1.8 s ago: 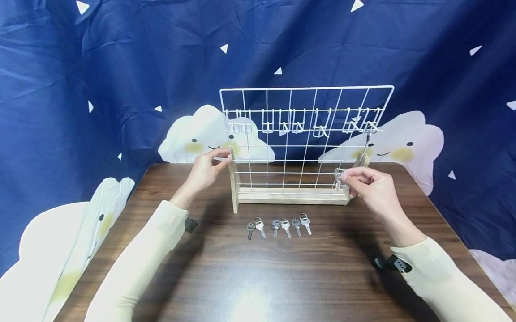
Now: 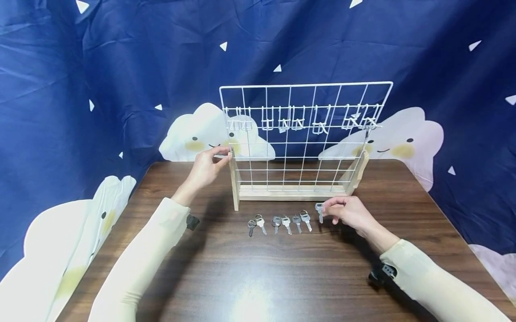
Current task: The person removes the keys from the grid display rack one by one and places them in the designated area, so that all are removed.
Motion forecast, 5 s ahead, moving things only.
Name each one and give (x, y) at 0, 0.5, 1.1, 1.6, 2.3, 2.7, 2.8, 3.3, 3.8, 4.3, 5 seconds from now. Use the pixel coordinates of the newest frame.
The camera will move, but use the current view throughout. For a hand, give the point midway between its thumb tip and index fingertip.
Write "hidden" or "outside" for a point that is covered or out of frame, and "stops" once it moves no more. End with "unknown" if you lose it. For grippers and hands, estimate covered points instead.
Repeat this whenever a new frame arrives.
silver key with ring: (320, 211) (319, 216) (318, 220) stops
right hand: (329, 209) (328, 213) (327, 218) (328, 217) (340, 188) (351, 174) (353, 170) (356, 161) (373, 148) (374, 139) (374, 134)

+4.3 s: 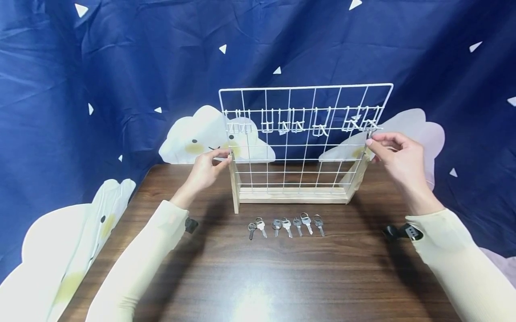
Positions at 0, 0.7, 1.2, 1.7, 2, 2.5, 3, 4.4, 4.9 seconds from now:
silver key with ring: (368, 138) (365, 139) (371, 140) (377, 141) (381, 143) (378, 150) (367, 163) (343, 198) (336, 209)
right hand: (375, 141) (374, 136) (381, 139) (387, 140) (392, 142) (389, 148) (378, 162) (350, 195) (345, 207)

